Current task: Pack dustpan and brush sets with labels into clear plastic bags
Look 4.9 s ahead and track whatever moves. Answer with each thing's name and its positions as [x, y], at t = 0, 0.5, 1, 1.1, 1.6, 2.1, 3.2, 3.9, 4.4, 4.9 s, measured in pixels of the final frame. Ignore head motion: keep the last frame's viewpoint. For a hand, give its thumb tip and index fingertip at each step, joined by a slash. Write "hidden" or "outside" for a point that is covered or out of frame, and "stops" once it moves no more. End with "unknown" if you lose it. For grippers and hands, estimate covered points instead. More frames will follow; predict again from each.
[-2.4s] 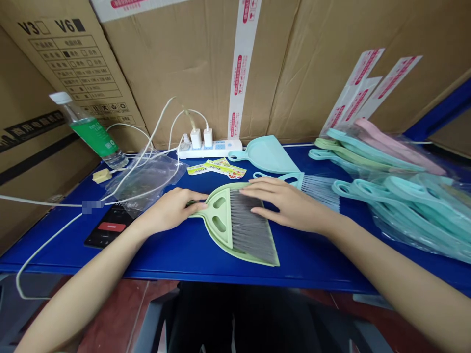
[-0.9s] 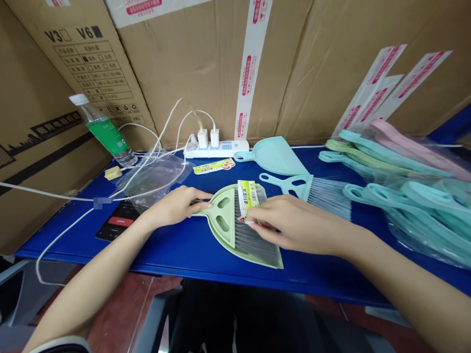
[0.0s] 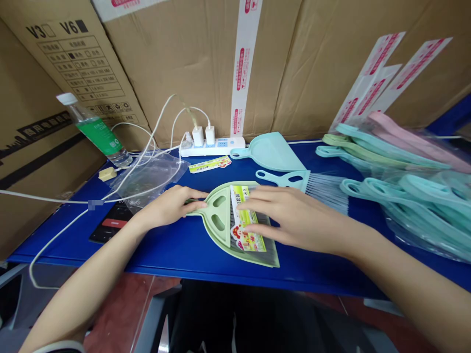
left hand: [211, 206]/[214, 203] [210, 206]/[214, 202] [209, 205]/[214, 202] [210, 206]/[214, 203] [209, 206]/[213, 202] [209, 206]/[212, 203] [209, 206]/[212, 204] [209, 207]/[212, 204] [209, 207]/[212, 206] [207, 204]/[200, 214]
right hand: [239, 232]/[234, 216] [241, 254]/[233, 195] [239, 255]/[235, 194] [240, 255]/[236, 193] [238, 254]/[236, 193] [239, 252]/[236, 191] [241, 244]/[238, 190] [241, 241]/[237, 190] [241, 233]/[239, 190] [250, 191]/[243, 182]

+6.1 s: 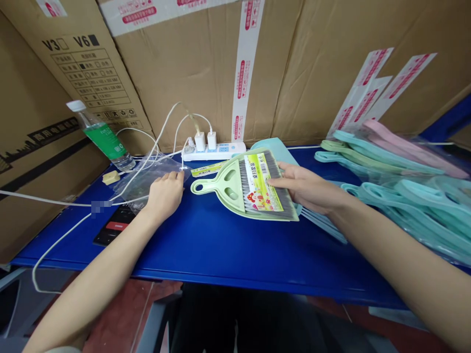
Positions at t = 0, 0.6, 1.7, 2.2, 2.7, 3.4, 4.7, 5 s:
green dustpan and brush set: [245, 184] [251, 174] hidden hidden [265, 198] [242, 210] stops
yellow and white paper label: [261, 182] [268, 172] hidden hidden [282, 193] [256, 208] stops
clear plastic bag: [149, 182] [182, 193] [199, 218] [192, 222] [193, 217] [210, 220] [210, 216] [212, 214]
left hand: [176, 187]/[179, 176] [201, 209]/[211, 215] [198, 226]/[210, 201] [205, 208]/[218, 213] [206, 200]/[218, 200] [220, 213]/[240, 198] [187, 205]/[191, 205] [191, 203]/[188, 211]
right hand: [258, 183]/[249, 168] [266, 170]/[261, 159] unknown

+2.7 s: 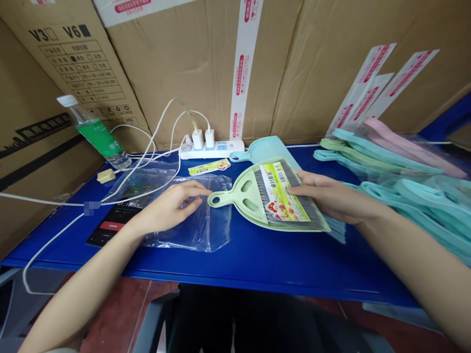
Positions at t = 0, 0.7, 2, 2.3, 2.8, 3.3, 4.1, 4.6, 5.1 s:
green dustpan and brush set: [263, 197] [240, 210] [240, 212] [239, 211] [230, 210] [230, 210] [217, 211] stops
yellow and white paper label: [280, 192] [254, 208] [256, 211] [256, 211] [247, 210] [247, 208] [236, 209] [235, 211] [238, 209]
clear plastic bag: [188, 218] [206, 221] [207, 216] stops
left hand: [203, 200]/[216, 200] [217, 213]/[238, 198] [184, 204]/[188, 204] [189, 202]/[186, 210] [179, 200]/[175, 208] [178, 201]/[175, 210] [163, 199]/[162, 207] stops
right hand: [278, 190]/[274, 183] [256, 203]/[247, 190] [256, 206]/[247, 189] [256, 205]/[247, 190] [253, 207]/[250, 180] [250, 219]/[238, 194] [250, 221]/[236, 206] [238, 224]/[234, 217] [243, 221]/[233, 211]

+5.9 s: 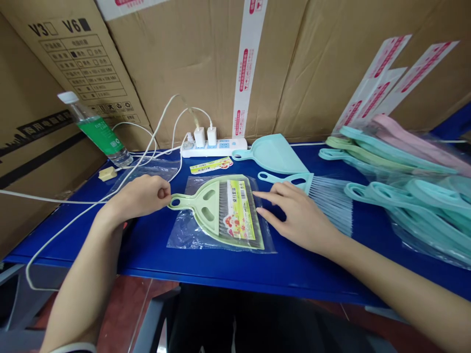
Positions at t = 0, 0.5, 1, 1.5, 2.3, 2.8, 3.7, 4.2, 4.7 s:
green dustpan and brush set: [222, 209] [210, 209] [209, 211] [210, 209] [214, 206] [226, 199] [229, 192] [233, 193] [236, 195]
yellow and white paper label: [238, 209] [227, 209] [226, 212] [226, 212] [229, 215] [234, 211] [230, 201] [233, 204] [238, 206]
clear plastic bag: [219, 216] [220, 216] [220, 219] [225, 220] [231, 222] [236, 219] [235, 207] [237, 207] [239, 202]
left hand: [164, 199]/[162, 206] [156, 198]/[154, 204] [159, 189]/[161, 195] [212, 242]/[222, 223] [207, 242]/[223, 263] [202, 225]/[211, 242] [187, 200]/[194, 209] [193, 199]/[198, 209] [196, 205]/[209, 216]
right hand: [257, 205]/[247, 197] [258, 208]/[253, 200] [260, 207]/[259, 207] [260, 197]/[250, 184] [263, 195]/[266, 197] [281, 202]/[268, 195] [282, 213]/[272, 221] [282, 215]/[287, 230] [287, 219]/[288, 230]

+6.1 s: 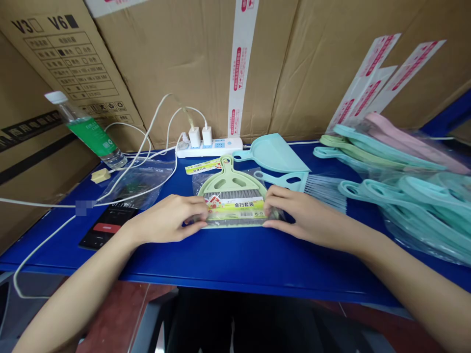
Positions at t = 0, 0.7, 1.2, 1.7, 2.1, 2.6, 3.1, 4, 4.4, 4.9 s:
left hand: [207, 224]/[201, 229] [210, 217]/[198, 225] [207, 215]/[194, 221] [199, 210]/[206, 201] [198, 209]/[227, 214] [198, 210]/[226, 213] [198, 211]/[227, 213] [206, 209]/[225, 208] [211, 213]/[231, 210] [210, 211]/[229, 211]
right hand: [264, 218]/[266, 220] [262, 210]/[272, 223] [264, 211]/[277, 219] [267, 207]/[269, 206] [264, 208]/[267, 196] [267, 204]/[266, 194] [237, 214]/[237, 216] [240, 214]/[233, 218] [243, 212]/[238, 218] [239, 214]/[237, 218]

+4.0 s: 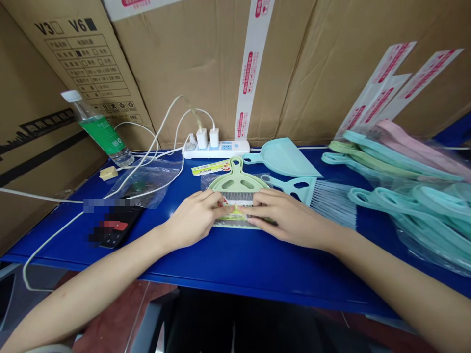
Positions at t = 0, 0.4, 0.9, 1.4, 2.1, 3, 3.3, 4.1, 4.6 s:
left hand: [212, 210]/[231, 210] [218, 214]/[238, 212] [217, 213]/[236, 213] [217, 214]/[228, 216] [194, 205]/[212, 211] [186, 203]/[209, 207] [197, 202]/[212, 208] [218, 208]/[206, 214] [224, 216]/[216, 217]
right hand: [247, 217]/[239, 220] [251, 215]/[244, 221] [246, 216]/[243, 220] [249, 214]/[245, 222] [264, 216]/[266, 223] [268, 210]/[284, 223] [269, 206]/[283, 223] [268, 201]/[282, 215] [268, 200]/[277, 213]

